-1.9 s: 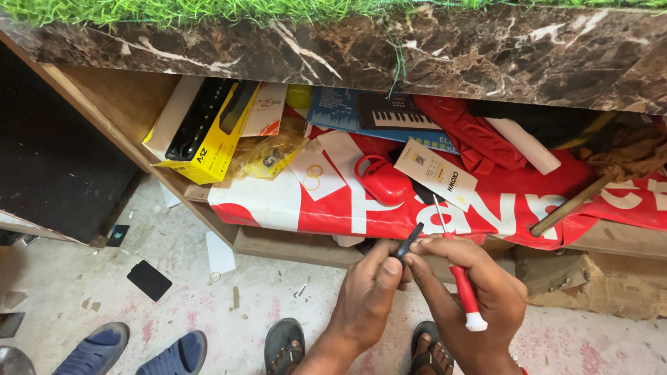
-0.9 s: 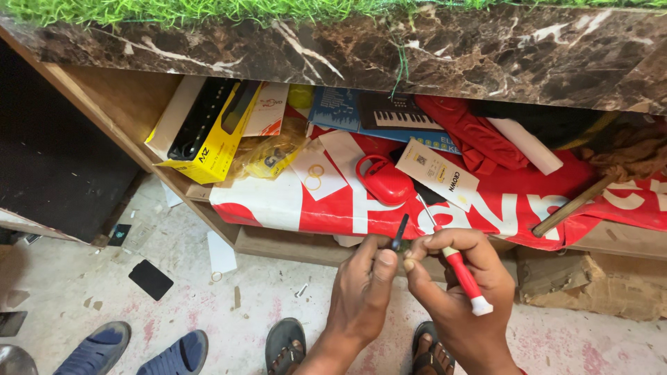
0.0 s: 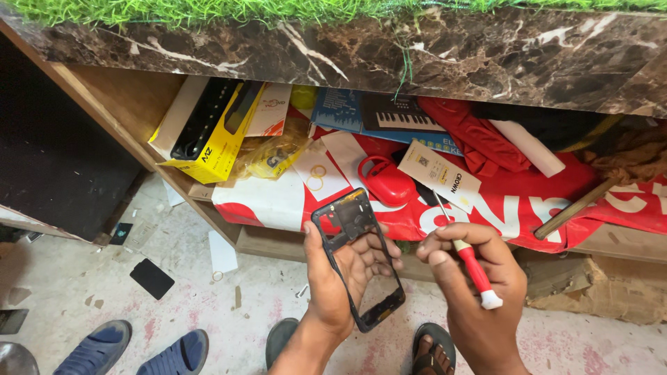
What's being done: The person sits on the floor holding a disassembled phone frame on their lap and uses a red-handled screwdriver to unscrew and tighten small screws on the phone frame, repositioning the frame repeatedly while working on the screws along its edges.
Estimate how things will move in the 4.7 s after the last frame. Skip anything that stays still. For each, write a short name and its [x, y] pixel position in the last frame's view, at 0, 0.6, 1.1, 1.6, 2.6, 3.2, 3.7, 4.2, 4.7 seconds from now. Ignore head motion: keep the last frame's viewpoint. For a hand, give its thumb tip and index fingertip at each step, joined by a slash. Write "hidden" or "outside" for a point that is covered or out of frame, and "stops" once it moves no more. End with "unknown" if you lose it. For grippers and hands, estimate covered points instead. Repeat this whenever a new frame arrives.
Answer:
black phone frame: [357, 258] [349, 254] [349, 256] [369, 276] [408, 291] [406, 295] [410, 293] [405, 293] [405, 291]
red-handled screwdriver: [468, 258] [476, 254] [486, 243] [474, 231] [495, 274] [479, 275] [482, 277] [474, 274] [474, 272]
left hand: [301, 224]/[386, 233] [284, 222]/[377, 216] [282, 222]/[369, 212] [299, 216]/[412, 242] [364, 231]/[445, 267] [364, 235]/[440, 257] [376, 241]/[435, 268] [376, 246]/[429, 270] [369, 240]/[433, 265]
right hand: [436, 255]/[441, 237] [478, 231]/[440, 242] [480, 228]/[454, 211] [429, 240]/[450, 212] [465, 260]/[473, 249] [444, 256]/[451, 261] [452, 257]/[457, 262] [445, 258]/[449, 264] [449, 257]/[455, 267]

